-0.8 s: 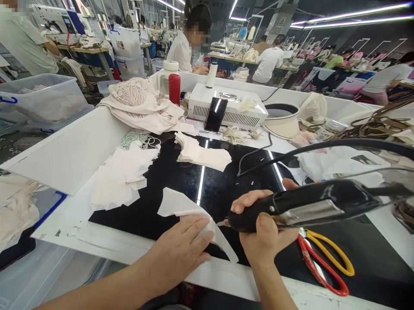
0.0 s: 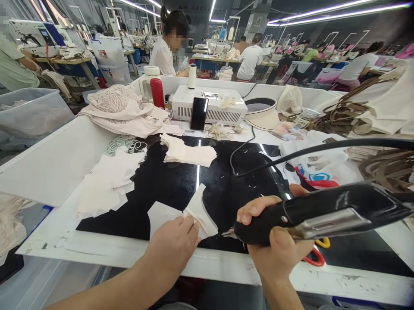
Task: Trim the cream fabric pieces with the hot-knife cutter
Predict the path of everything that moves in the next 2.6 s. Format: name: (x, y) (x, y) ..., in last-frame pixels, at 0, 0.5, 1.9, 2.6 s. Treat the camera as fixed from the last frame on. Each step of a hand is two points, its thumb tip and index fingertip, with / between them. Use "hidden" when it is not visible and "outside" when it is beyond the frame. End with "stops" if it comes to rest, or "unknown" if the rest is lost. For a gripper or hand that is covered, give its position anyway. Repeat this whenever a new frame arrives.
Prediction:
black hot-knife cutter: (320, 215) (300, 213) (287, 198) (285, 199)
left hand: (191, 231)/(195, 231) (211, 238)/(218, 237) (205, 231)/(213, 229) (208, 241)/(209, 225)
right hand: (273, 222)/(293, 187) (258, 219)/(279, 187) (249, 199)/(271, 176) (244, 205)/(267, 178)

